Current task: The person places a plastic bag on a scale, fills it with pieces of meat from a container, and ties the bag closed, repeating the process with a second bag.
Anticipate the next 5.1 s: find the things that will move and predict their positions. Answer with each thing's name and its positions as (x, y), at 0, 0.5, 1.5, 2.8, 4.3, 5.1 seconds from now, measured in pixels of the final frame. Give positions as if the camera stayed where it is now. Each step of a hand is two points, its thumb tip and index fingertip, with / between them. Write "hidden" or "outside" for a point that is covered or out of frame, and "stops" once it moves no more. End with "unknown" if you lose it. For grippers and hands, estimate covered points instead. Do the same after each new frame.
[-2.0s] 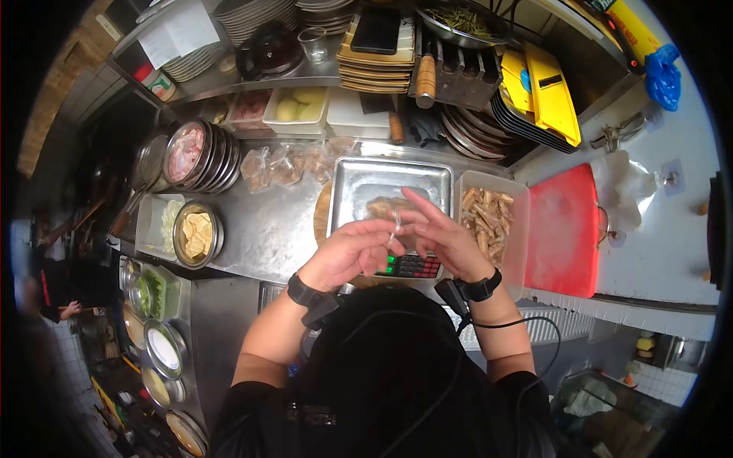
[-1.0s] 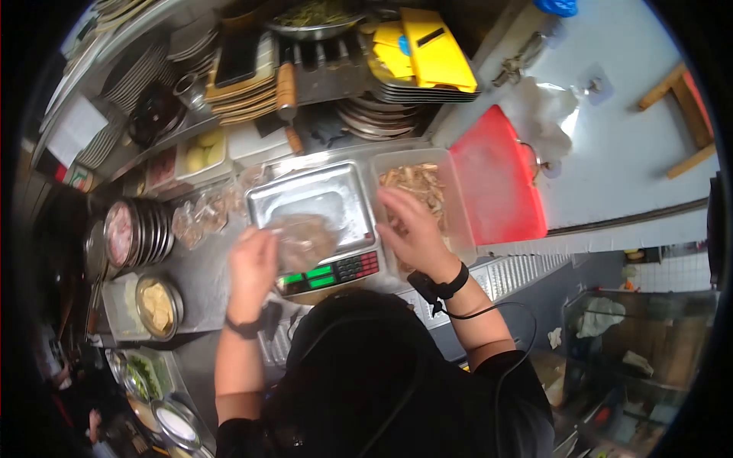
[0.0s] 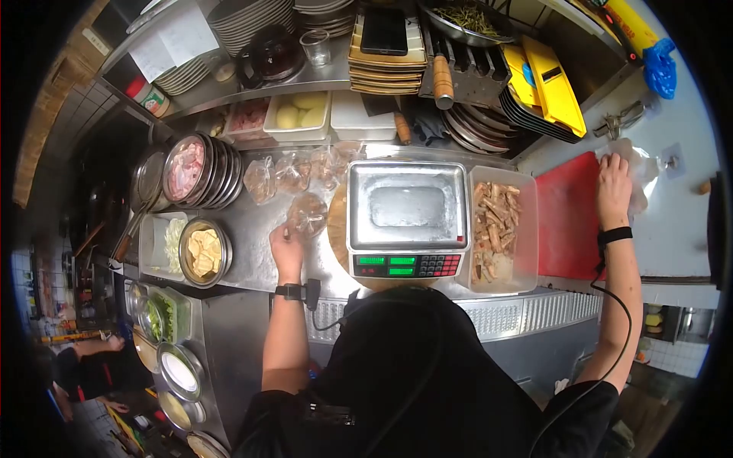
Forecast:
clear plastic bag: hidden hidden (407, 212) (402, 230) (409, 216) (440, 224)
left hand: (294, 230)/(288, 224) (300, 228)/(283, 222) (382, 201)/(395, 191) (380, 192)/(379, 209) (350, 200)/(355, 203) (396, 240)/(415, 230)
right hand: (606, 171)/(607, 163) (601, 173)/(602, 165) (437, 218)/(419, 220) (435, 221)/(419, 211) (464, 211)/(463, 206) (475, 231)/(469, 220)

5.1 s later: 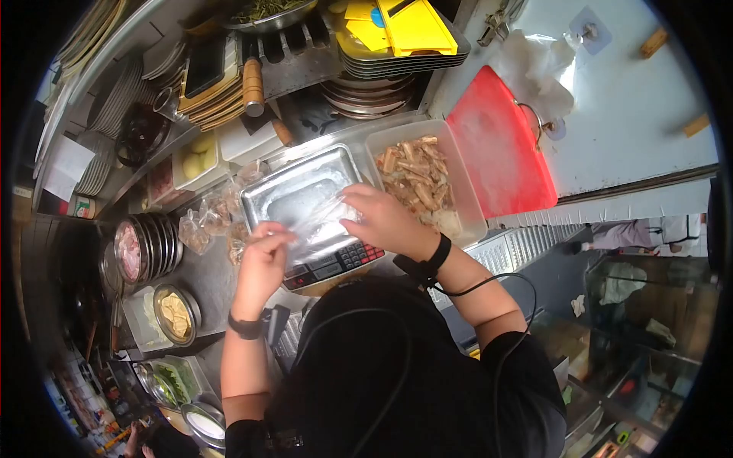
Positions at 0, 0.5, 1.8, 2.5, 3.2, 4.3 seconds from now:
clear plastic bag: (316, 222) (273, 230) (304, 225) (295, 216) stops
left hand: (283, 253)/(294, 238) (258, 241)/(251, 219) (306, 254)/(286, 214) (267, 258)/(257, 224) stops
right hand: (357, 214)/(345, 205) (436, 187)/(446, 183) (308, 233)/(307, 198) (443, 195)/(439, 181) (438, 220)/(434, 211) (421, 212)/(408, 192)

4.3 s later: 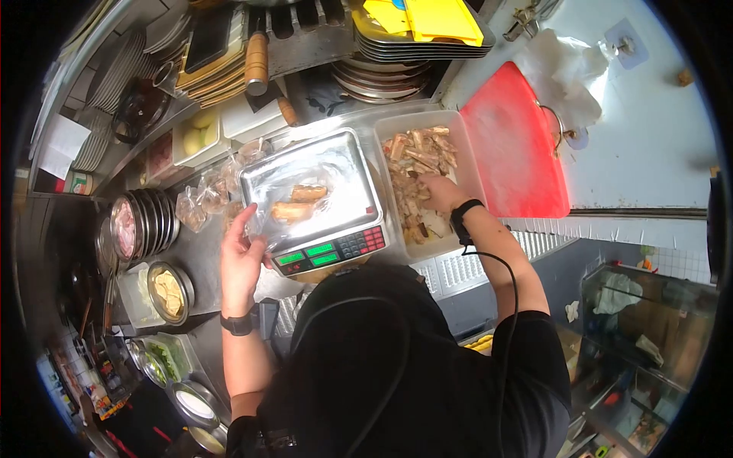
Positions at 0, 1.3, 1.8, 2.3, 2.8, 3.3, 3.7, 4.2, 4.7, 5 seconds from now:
small yellowish food scrap: hidden hidden hidden hidden hidden (280, 176) (245, 208) (238, 340) hidden hidden
left hand: (263, 239)/(256, 210) (262, 241)/(250, 198) (265, 243)/(256, 199) (268, 245)/(261, 200) (273, 238)/(262, 199) (275, 227)/(260, 193) (246, 225)/(237, 208) (243, 340)/(245, 338) (252, 386)/(256, 382) (236, 288)/(238, 289)
right hand: (426, 204)/(415, 182) (330, 191)/(317, 182) (316, 200)/(301, 186) (306, 191)/(306, 185) (290, 183)/(294, 183) (281, 176)/(278, 168) (247, 201)/(239, 191) (247, 164)/(237, 150) (239, 157)/(230, 142) (362, 134)/(360, 120)

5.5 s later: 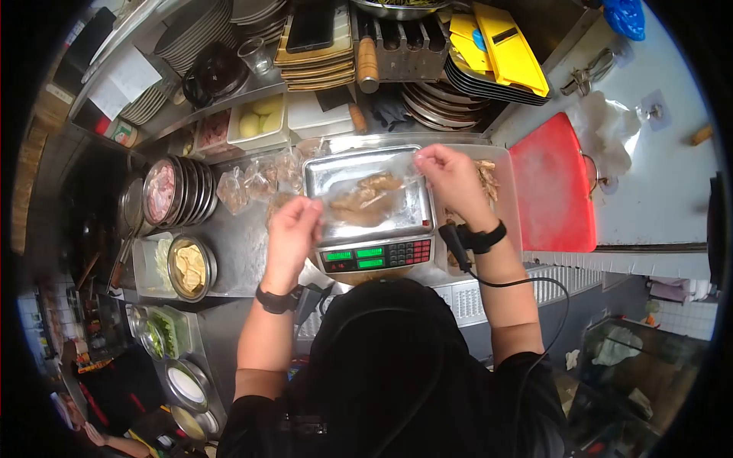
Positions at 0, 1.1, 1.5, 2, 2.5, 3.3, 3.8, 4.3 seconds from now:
clear plastic bag: (366, 197) (353, 207) (354, 208) (357, 208) (355, 207) (357, 210) (338, 217) (341, 212)
chunk of cooked meat: hidden hidden hidden hidden hidden (497, 182) (369, 204) (373, 197)
left hand: (318, 205)/(320, 218) (302, 229)/(305, 236) (311, 229)/(312, 236) (311, 229)/(311, 234) (309, 227)/(309, 234) (313, 228)/(314, 234) (305, 225)/(308, 229) (304, 222)/(310, 227)
right hand: (417, 162)/(415, 161) (469, 195)/(488, 172) (472, 213)/(485, 199) (470, 199)/(484, 193) (486, 199)/(496, 186) (492, 189)/(492, 176) (351, 216)/(356, 198) (359, 210)/(355, 199)

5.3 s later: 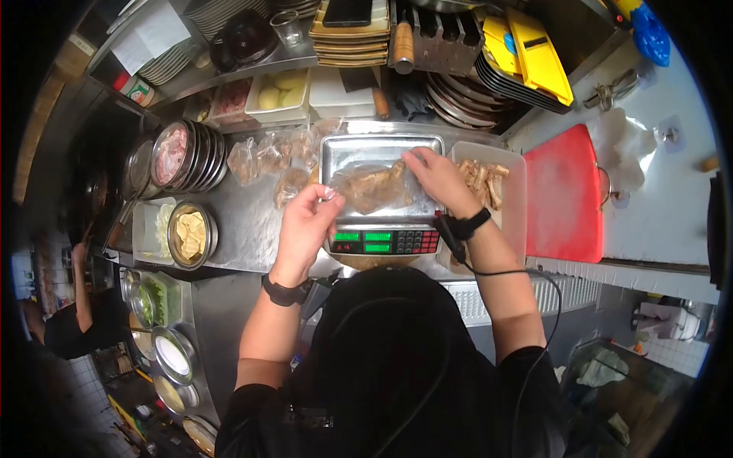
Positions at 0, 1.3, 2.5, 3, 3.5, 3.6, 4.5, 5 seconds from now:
clear plastic bag: (372, 188) (375, 190) (391, 188) (387, 188) (387, 187) (387, 187) (371, 186) (370, 190)
chunk of cooked meat: (397, 171) (424, 190) hidden hidden hidden hidden hidden hidden
long piece of cooked meat: hidden hidden hidden (486, 192) (500, 193) (499, 192) (380, 193) (384, 194)
left hand: (341, 201)/(338, 201) (335, 195)/(336, 199) (344, 204)/(338, 199) (340, 202)/(332, 199) (338, 199)/(330, 195) (335, 201)/(329, 196) (320, 193)/(324, 190) (323, 202)/(323, 197)
right hand: (406, 161)/(414, 154) (419, 205)/(417, 184) (479, 204)/(474, 190) (491, 192)/(489, 199) (501, 209)/(504, 206) (500, 203)/(505, 201) (405, 207)/(397, 189) (418, 193)/(420, 169)

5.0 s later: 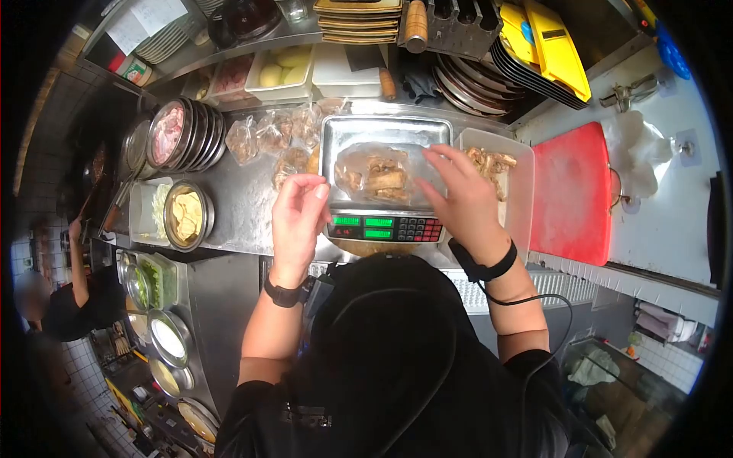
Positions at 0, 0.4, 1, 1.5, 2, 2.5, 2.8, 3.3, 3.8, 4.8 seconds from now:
clear plastic bag: (373, 175) (382, 174) (378, 176) (389, 174) stops
long piece of cooked meat: (387, 181) (387, 181) (394, 175) (512, 170) hidden hidden hidden hidden hidden hidden
left hand: (322, 187)/(322, 181) (339, 188)/(334, 181) (356, 186)/(348, 188) (342, 176)/(339, 185) (339, 177)/(332, 189) (338, 178)/(330, 189) (335, 178)/(328, 187) (336, 171)/(331, 180) (342, 168)/(337, 178) (337, 172)/(329, 182)
right hand: (424, 181)/(429, 155) (460, 170)/(473, 151) (405, 190)/(404, 184) (513, 182)/(518, 177) (494, 202)/(496, 202) (496, 170)/(500, 162) (485, 168)/(491, 157) (502, 167)/(502, 166) (499, 189)/(497, 187) (487, 219)/(489, 217)

